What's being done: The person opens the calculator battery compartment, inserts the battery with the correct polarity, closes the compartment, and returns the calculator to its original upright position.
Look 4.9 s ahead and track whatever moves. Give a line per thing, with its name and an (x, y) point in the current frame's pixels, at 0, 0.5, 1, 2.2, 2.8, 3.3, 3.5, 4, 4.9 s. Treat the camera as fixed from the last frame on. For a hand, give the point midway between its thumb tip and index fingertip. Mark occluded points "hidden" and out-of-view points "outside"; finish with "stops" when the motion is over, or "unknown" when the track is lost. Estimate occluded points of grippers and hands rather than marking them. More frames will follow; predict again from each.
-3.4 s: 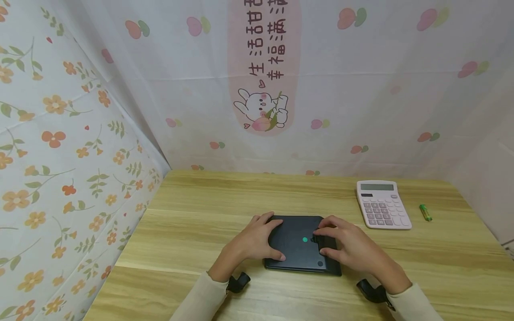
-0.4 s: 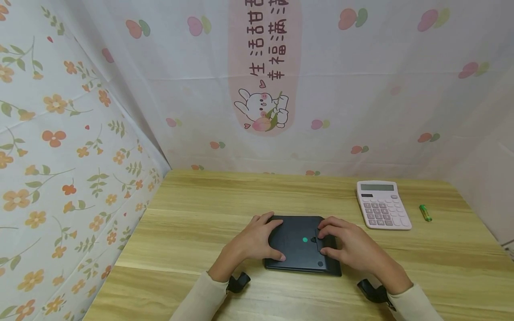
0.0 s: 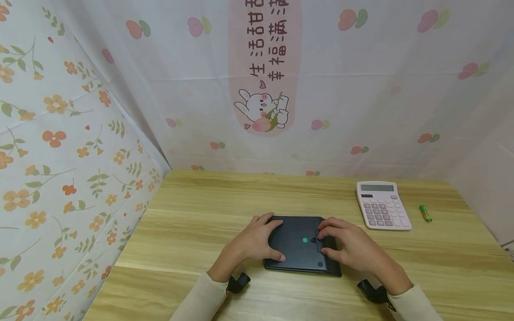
left hand: (287, 241) (287, 241) (286, 240) (287, 240) (287, 240) (287, 240) (288, 240) (295, 249) (300, 257)
right hand: (323, 248) (323, 248) (324, 247) (323, 247) (323, 246) (324, 246) (325, 242) (330, 230) (330, 229)

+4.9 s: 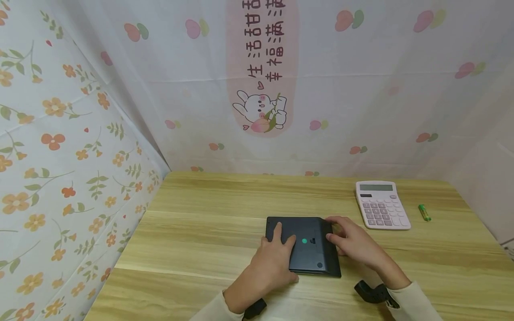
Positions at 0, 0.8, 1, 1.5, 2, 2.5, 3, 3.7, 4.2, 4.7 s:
dark gray calculator: (303, 245) (303, 246) (303, 246) (302, 245) (303, 245) (303, 242) (304, 238) (303, 220) (303, 214) (304, 214)
left hand: (299, 258) (300, 255) (299, 255) (297, 255) (297, 255) (295, 250) (294, 247) (290, 221) (280, 209) (275, 209)
right hand: (329, 229) (330, 228) (330, 228) (330, 228) (334, 227) (336, 227) (336, 227) (341, 222) stops

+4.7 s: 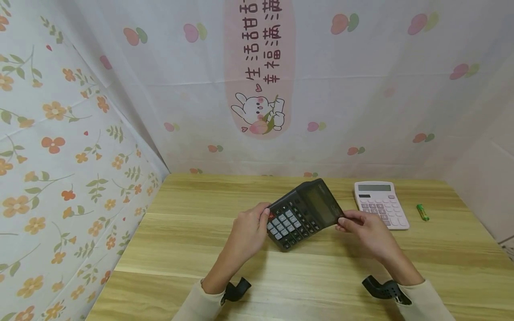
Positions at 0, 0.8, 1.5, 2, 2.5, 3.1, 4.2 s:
dark gray calculator: (303, 215) (306, 225) (308, 236) (308, 239) stops
left hand: (274, 209) (280, 221) (283, 238) (283, 240) (282, 240) (281, 242) (282, 237)

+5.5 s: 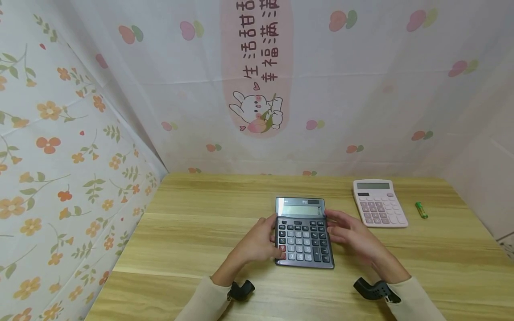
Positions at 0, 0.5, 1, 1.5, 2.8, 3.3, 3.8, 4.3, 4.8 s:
dark gray calculator: (303, 233) (303, 233) (303, 232) (300, 231) (280, 220) (277, 218) stops
left hand: (286, 237) (286, 237) (286, 245) (283, 240) (266, 226) (262, 223) (261, 222) (261, 215) (288, 219)
right hand: (331, 221) (330, 222) (331, 232) (327, 232) (305, 222) (302, 221) (305, 220) (317, 211) (344, 200)

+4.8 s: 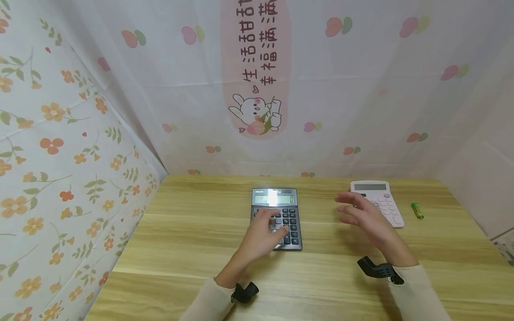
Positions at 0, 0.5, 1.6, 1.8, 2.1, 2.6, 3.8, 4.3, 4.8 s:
pink calculator: (377, 203) (377, 203) (377, 204) (375, 204) (369, 207) (358, 211) (340, 231) stops
left hand: (287, 220) (320, 225) (351, 223) (353, 222) (354, 222) (351, 225) (333, 246) (331, 241) (330, 241)
right hand: (342, 200) (376, 196) (402, 201) (399, 200) (393, 201) (384, 207) (363, 221) (361, 216) (360, 215)

